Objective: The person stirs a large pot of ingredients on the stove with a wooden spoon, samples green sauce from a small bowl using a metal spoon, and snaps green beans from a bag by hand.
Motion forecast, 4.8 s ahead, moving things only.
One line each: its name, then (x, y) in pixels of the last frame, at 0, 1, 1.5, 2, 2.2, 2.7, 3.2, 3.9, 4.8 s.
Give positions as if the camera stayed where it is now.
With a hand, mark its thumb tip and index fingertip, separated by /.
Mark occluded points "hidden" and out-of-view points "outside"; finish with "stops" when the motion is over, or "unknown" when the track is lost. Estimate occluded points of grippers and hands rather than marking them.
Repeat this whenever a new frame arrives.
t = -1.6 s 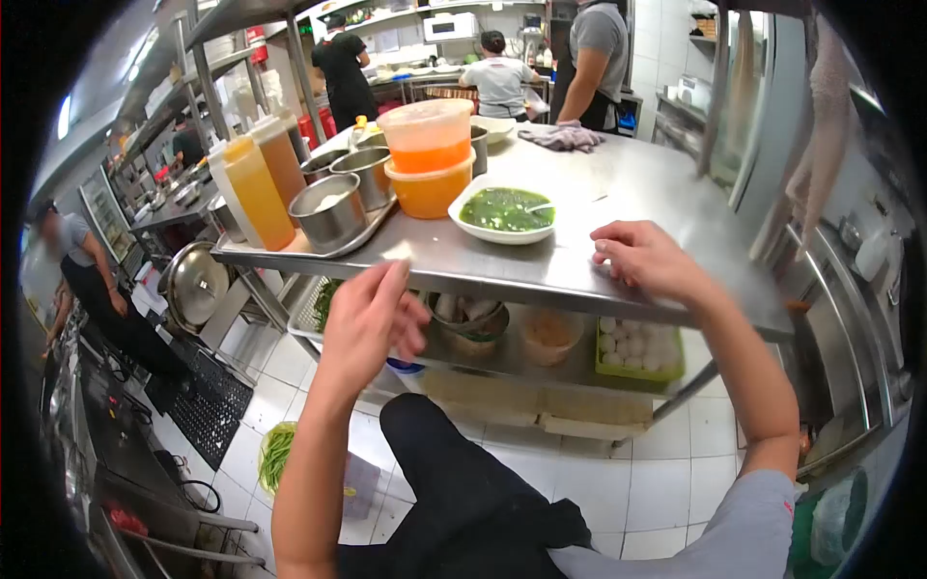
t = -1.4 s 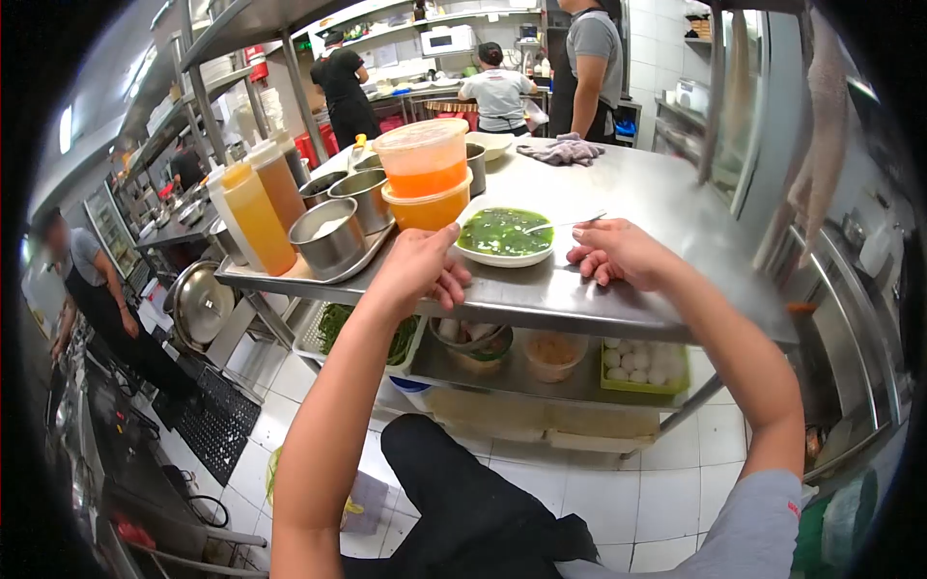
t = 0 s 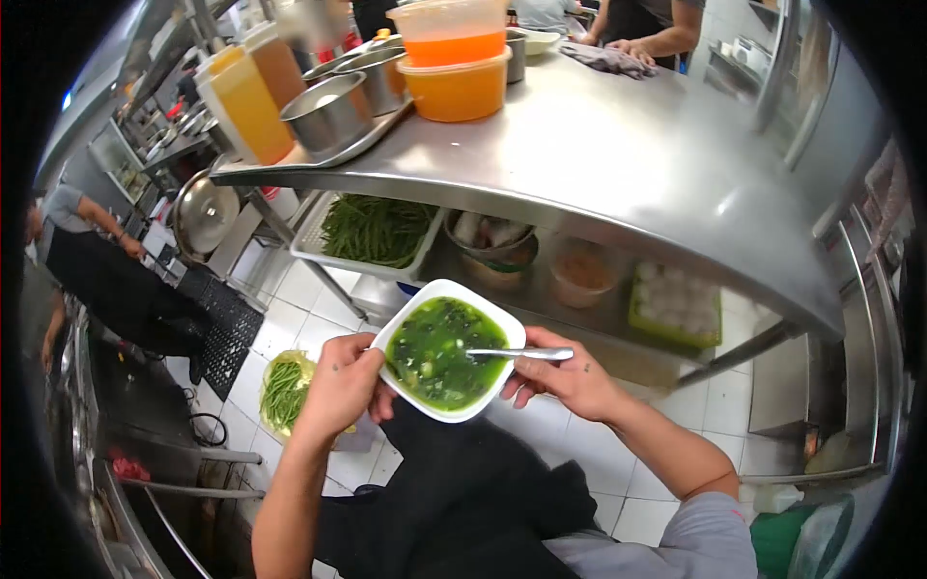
white bowl of green sauce with spoon: (448, 352) (552, 277) (581, 255) stops
left hand: (379, 352)/(396, 366) (548, 264)/(544, 251) (486, 322)/(493, 321) (273, 443)/(277, 439) (289, 432)/(289, 427) (253, 391)/(253, 389) (263, 392)/(270, 389) (275, 403)/(276, 407) (251, 402)/(256, 405)
right hand: (519, 364)/(500, 345) (657, 268)/(656, 260) (644, 288)/(651, 274) (415, 412)/(417, 415) (340, 420)/(341, 419) (285, 381)/(283, 376) (277, 394)/(282, 395) (282, 391)/(279, 389) (287, 409)/(290, 411)

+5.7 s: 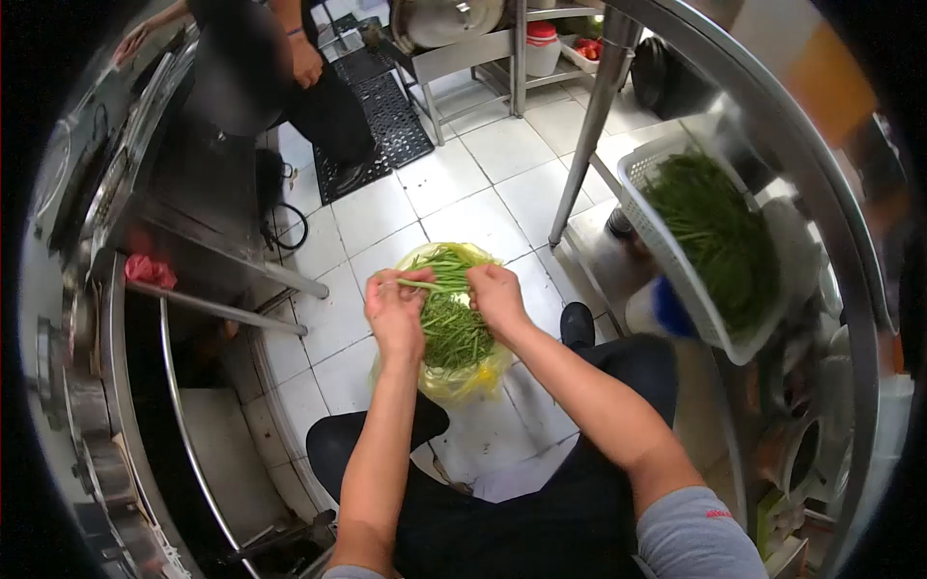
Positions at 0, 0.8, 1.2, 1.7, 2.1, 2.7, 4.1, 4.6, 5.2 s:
handful of green beans: (424, 285) (448, 288) (445, 304) (443, 318) (410, 308) (364, 290) (431, 313) (405, 293) (403, 289)
left hand: (390, 273)/(400, 275) (450, 293)/(448, 293) (442, 313)/(437, 311) (435, 333)/(430, 326) (395, 292)/(398, 294) (357, 278)/(367, 285) (440, 320)/(430, 320) (418, 293)/(416, 302) (410, 291)/(400, 289)
right hand: (466, 275)/(466, 282) (486, 294)/(488, 293) (473, 307)/(476, 305) (456, 328)/(465, 325) (447, 322)/(440, 317) (466, 288)/(462, 305) (455, 302)/(459, 303) (445, 329)/(445, 330) (470, 329)/(472, 321)

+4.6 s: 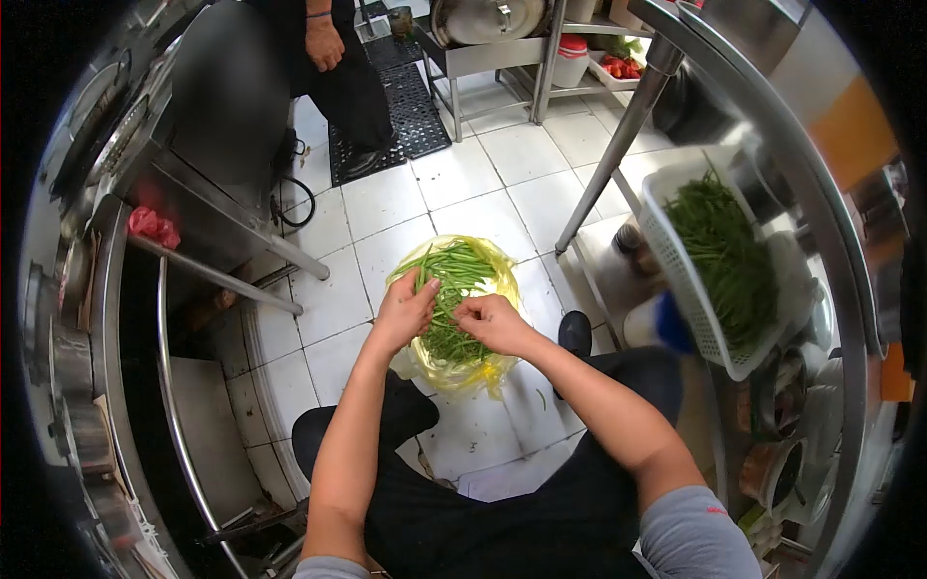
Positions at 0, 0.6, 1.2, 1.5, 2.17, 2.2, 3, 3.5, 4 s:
handful of green beans: (423, 279) (415, 277) (433, 282) (452, 292) (416, 277) (417, 277) (431, 296) (435, 304) (416, 281)
left hand: (437, 281)/(434, 289) (422, 280)/(412, 277) (442, 296)/(436, 280) (450, 300)/(446, 290) (429, 270)/(427, 283) (431, 270)/(429, 284) (441, 309)/(434, 299) (442, 320)/(433, 310) (434, 280)/(433, 289)
right hand: (458, 320)/(457, 321) (481, 324)/(482, 316) (474, 292)/(472, 286) (476, 297)/(477, 296) (457, 315)/(454, 318) (456, 315)/(454, 320) (484, 292)/(481, 287) (475, 307)/(478, 308) (467, 311)/(460, 305)

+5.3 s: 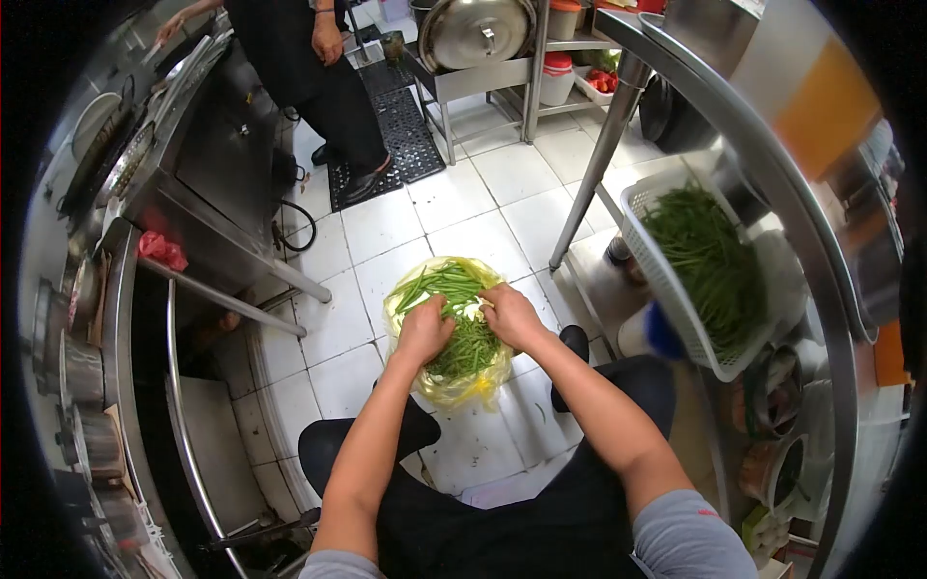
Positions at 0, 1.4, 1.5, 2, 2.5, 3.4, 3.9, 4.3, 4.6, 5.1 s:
handful of green beans: (439, 307) (421, 300) (419, 299) (429, 302) (442, 315) (416, 295) (438, 288) (445, 302) stops
left hand: (450, 320)/(441, 307) (437, 295)/(436, 314) (439, 296)/(435, 315) (440, 314)/(435, 301) (442, 329)/(434, 317) (424, 288)/(427, 294) (448, 299)/(445, 285) (457, 309)/(461, 302) (449, 319)/(453, 299) (446, 321)/(451, 305)
right hand: (485, 305)/(483, 297) (462, 326)/(464, 326) (465, 316)/(469, 319) (483, 329)/(485, 329) (473, 320)/(478, 320) (452, 327)/(450, 327) (485, 330)/(482, 323) (487, 323)/(486, 320) (474, 312)/(472, 307) (469, 302)/(476, 305)

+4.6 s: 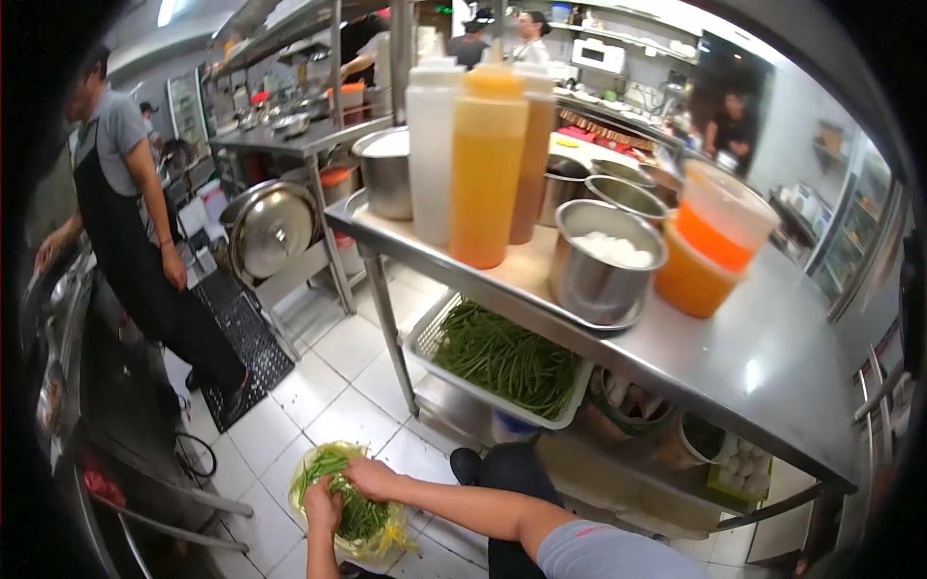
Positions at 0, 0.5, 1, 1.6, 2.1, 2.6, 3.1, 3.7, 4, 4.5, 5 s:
handful of green beans: (332, 485) (329, 485) (309, 487) (298, 490) (308, 492) (296, 491) (290, 492) (340, 496) (294, 492) (275, 494) (302, 483)
left hand: (338, 494)/(332, 479) (334, 497)/(331, 484) (309, 476)/(316, 486) (309, 481)/(318, 493) (317, 488)/(323, 498) (302, 482)/(313, 486) (300, 487)/(297, 482) (343, 499)/(340, 501) (297, 483)/(309, 489) (271, 479)/(283, 485) (308, 487)/(299, 479)
right hand: (353, 481)/(351, 478) (341, 477)/(349, 476) (341, 491)/(343, 491) (338, 488)/(333, 481) (337, 496)/(340, 496) (363, 479)/(359, 475) (358, 475)/(362, 470) (349, 473)/(353, 470) (342, 487)/(334, 482) (340, 472)/(344, 473) (373, 508)/(373, 498)

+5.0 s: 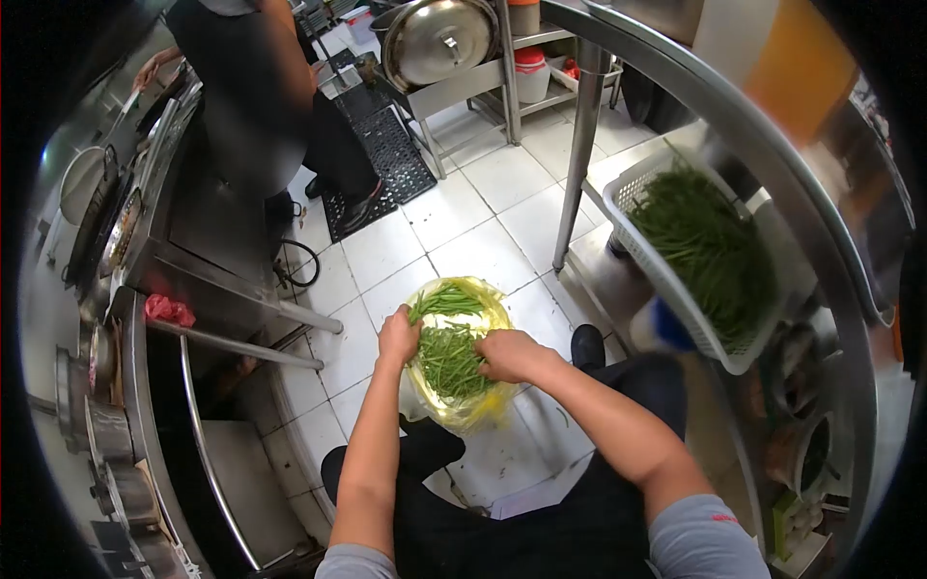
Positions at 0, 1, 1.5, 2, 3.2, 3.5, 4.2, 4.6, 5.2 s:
handful of green beans: (411, 316) (430, 347) (437, 342) (403, 332) (435, 336) (436, 339) (403, 328) (394, 325) (413, 324)
left hand: (417, 321)/(409, 310) (432, 363)/(431, 338) (447, 347)/(446, 350) (412, 321)/(423, 331) (444, 342)/(439, 336) (445, 343)/(439, 340) (415, 323)/(423, 332) (404, 310)/(416, 324) (435, 319)/(445, 321)
right hand: (485, 371)/(489, 357) (466, 336)/(467, 332) (466, 324)/(469, 325) (450, 356)/(446, 359) (468, 327)/(460, 318) (468, 337)/(466, 331) (449, 351)/(445, 351) (467, 316)/(464, 327) (458, 333)/(455, 348)

